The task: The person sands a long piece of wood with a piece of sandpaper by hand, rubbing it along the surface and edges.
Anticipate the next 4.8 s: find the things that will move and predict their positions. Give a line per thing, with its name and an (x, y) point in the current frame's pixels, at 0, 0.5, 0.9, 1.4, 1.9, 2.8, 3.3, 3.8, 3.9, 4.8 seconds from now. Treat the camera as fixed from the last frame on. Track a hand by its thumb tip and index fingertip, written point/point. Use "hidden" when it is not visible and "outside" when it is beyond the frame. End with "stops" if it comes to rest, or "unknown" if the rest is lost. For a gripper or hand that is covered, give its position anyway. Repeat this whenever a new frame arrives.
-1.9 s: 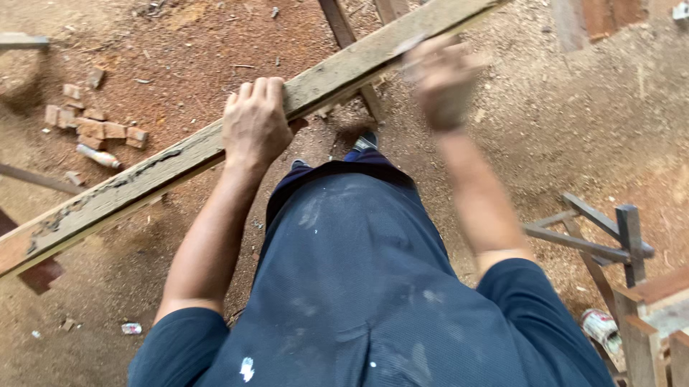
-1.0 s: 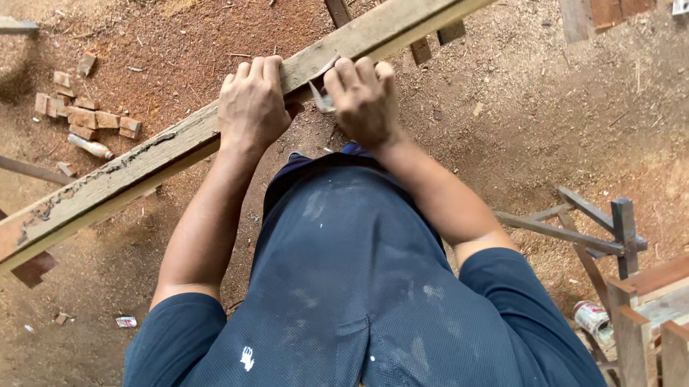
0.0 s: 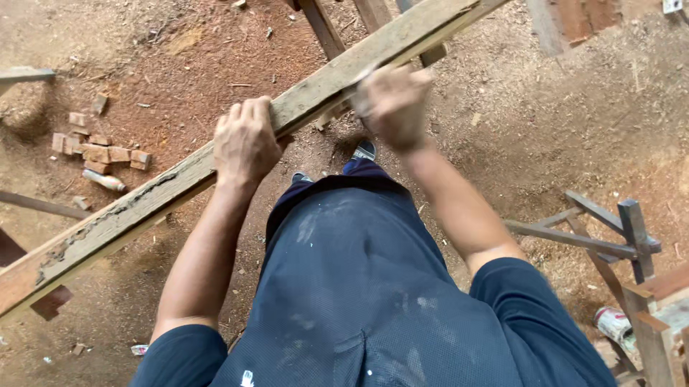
folded piece of sandpaper: (362, 90) (375, 81) (416, 55) (477, 28) (312, 110) (415, 13) (398, 28) (325, 79) (340, 56) (348, 26)
long weathered wooden plank: (228, 146) (240, 143) (238, 143) (227, 164) (220, 173) (218, 158) (230, 137) (229, 133) (225, 142) (224, 134)
left hand: (273, 117)/(264, 111) (267, 113)/(262, 109) (287, 126)/(261, 116) (282, 144)/(253, 128) (285, 152)/(262, 126) (261, 146)/(224, 114) (256, 129)/(241, 120) (254, 119)/(244, 117) (260, 122)/(238, 112) (274, 124)/(236, 118)
right hand: (370, 69)/(377, 79) (394, 62)/(390, 73) (436, 47)/(432, 55) (467, 26)/(458, 28) (316, 122)/(306, 86) (381, 48)/(393, 12) (351, 64)/(371, 8) (300, 107)/(328, 50) (324, 76)/(351, 32) (341, 30)/(355, 43)

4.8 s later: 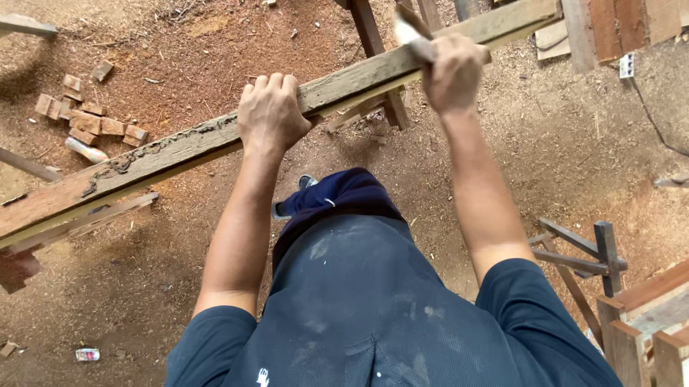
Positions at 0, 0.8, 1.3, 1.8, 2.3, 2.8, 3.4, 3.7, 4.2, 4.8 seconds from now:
folded piece of sandpaper: (417, 35) (385, 44) (439, 21) (358, 77) (346, 67) (345, 75) (315, 90) (206, 136) (178, 161) (197, 135)
long weathered wooden plank: (269, 112) (272, 114) (273, 113) (271, 110) (269, 113) (257, 116) (249, 119) (242, 127) (258, 127) (257, 123)
left hand: (322, 113)/(286, 99) (297, 101)/(289, 95) (298, 103)/(288, 97) (313, 111)/(286, 97) (323, 124)/(281, 103) (320, 128)/(292, 70) (331, 117)/(332, 88) (233, 134)/(249, 137) (232, 147)/(236, 137) (202, 135)/(216, 139)
right hand: (410, 37)/(417, 53) (406, 37)/(410, 50) (433, 17)/(433, 42) (390, 61)/(398, 76) (376, 62)/(375, 71) (334, 112)/(336, 71) (363, 35)/(371, 36) (350, 52)/(373, 78) (347, 59)/(367, 73) (347, 61)/(364, 67)

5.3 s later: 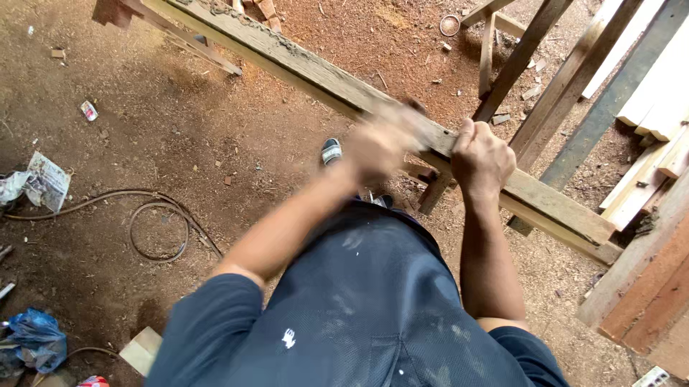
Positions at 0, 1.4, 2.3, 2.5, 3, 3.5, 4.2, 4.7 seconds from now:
folded piece of sandpaper: (407, 123) (330, 63) (318, 68) (243, 37) (316, 57) (338, 80) (246, 27) (224, 6)
long weathered wooden plank: (361, 99) (362, 94) (361, 101) (344, 93) (349, 91) (353, 95) (360, 93) (359, 88)
left hand: (375, 98)/(393, 110) (346, 83)/(347, 72) (317, 79)/(330, 67) (297, 68)/(311, 58) (306, 70)/(322, 67) (320, 88)/(332, 76) (259, 43)/(261, 28) (275, 58)/(278, 44)
right hand: (470, 117)/(468, 137) (434, 160)/(461, 122) (391, 151)/(425, 95) (383, 132)/(416, 121) (393, 128)/(431, 122) (378, 134)/(416, 108) (389, 138)/(423, 108) (387, 132)/(423, 109)

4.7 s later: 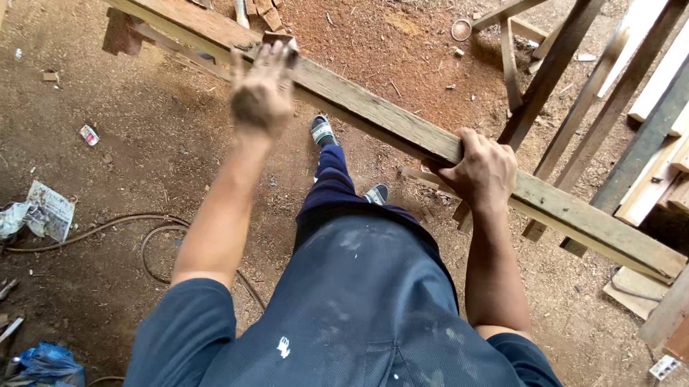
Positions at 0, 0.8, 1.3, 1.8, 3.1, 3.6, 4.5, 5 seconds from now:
folded piece of sandpaper: (279, 51) (342, 86) (341, 87) (291, 69) (245, 50) (230, 42) (268, 38) outside
long weathered wooden plank: (396, 120) (411, 122) (412, 124) (407, 127) (401, 130) (397, 123) (398, 120) (407, 119)
left hand: (325, 99)/(327, 85) (338, 94)/(348, 87) (323, 89)/(331, 84) (327, 87)/(332, 81) (229, 57)/(236, 33) (224, 71)/(232, 47) (220, 24)/(227, 20) (163, 11)/outside
right hand: (424, 164)/(461, 142) (435, 161)/(465, 136) (436, 160)/(464, 136) (428, 161)/(464, 142) (339, 130)/(373, 104) (344, 130)/(382, 102) (318, 110)/(349, 86) (314, 110)/(345, 83)

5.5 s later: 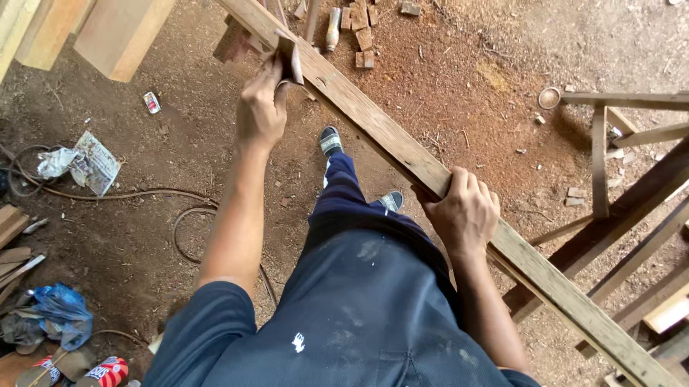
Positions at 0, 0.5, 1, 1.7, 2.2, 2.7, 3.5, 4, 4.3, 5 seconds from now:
folded piece of sandpaper: (290, 58) (295, 55) (305, 47) (400, 122) (443, 149) (432, 133) (445, 164) (497, 222) (469, 173) (521, 215)
long weathered wooden plank: (495, 232) (499, 231) (510, 232) (502, 215) (517, 235) (493, 204) (491, 214) (498, 225) (491, 207) (475, 188)
left hand: (283, 70)/(279, 51) (281, 59)/(292, 47) (287, 56)/(297, 45) (382, 136)/(385, 123) (390, 161)/(416, 130) (367, 63)/(370, 55) (370, 124)/(387, 89) (361, 144)/(395, 94) (376, 147)/(394, 99) (385, 145)/(385, 101)
right hand: (412, 185)/(455, 174) (413, 190)/(457, 182) (416, 187)/(454, 184) (414, 189)/(482, 131) (386, 154)/(433, 114) (422, 146)/(440, 130) (399, 147)/(440, 148) (495, 204)/(519, 185) (474, 162)/(493, 153) (520, 191)/(542, 201)

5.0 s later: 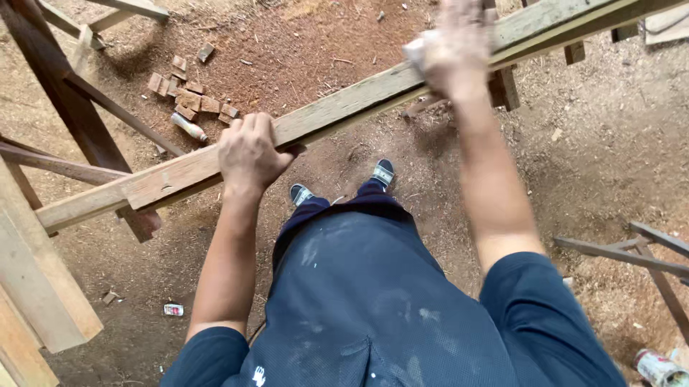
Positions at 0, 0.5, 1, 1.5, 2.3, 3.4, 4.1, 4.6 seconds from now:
folded piece of sandpaper: (436, 52) (388, 58) (348, 92) (452, 41) (331, 94) hidden (369, 63) (510, 17)
long weathered wooden plank: (385, 86) (397, 73) (385, 84) (368, 80) (359, 84) (353, 85) (346, 86) (331, 92)
left hand: (305, 149)/(266, 131) (326, 129)/(291, 110) (321, 125)/(300, 93) (293, 126)/(276, 106) (299, 110)/(280, 108) (320, 120)/(274, 115) (290, 118)/(268, 111) (273, 121)/(264, 115)
right hand: (411, 43)/(435, 23) (347, 74)/(355, 38) (316, 145)/(321, 84) (399, 63)/(418, 22) (307, 146)/(308, 76) unknown

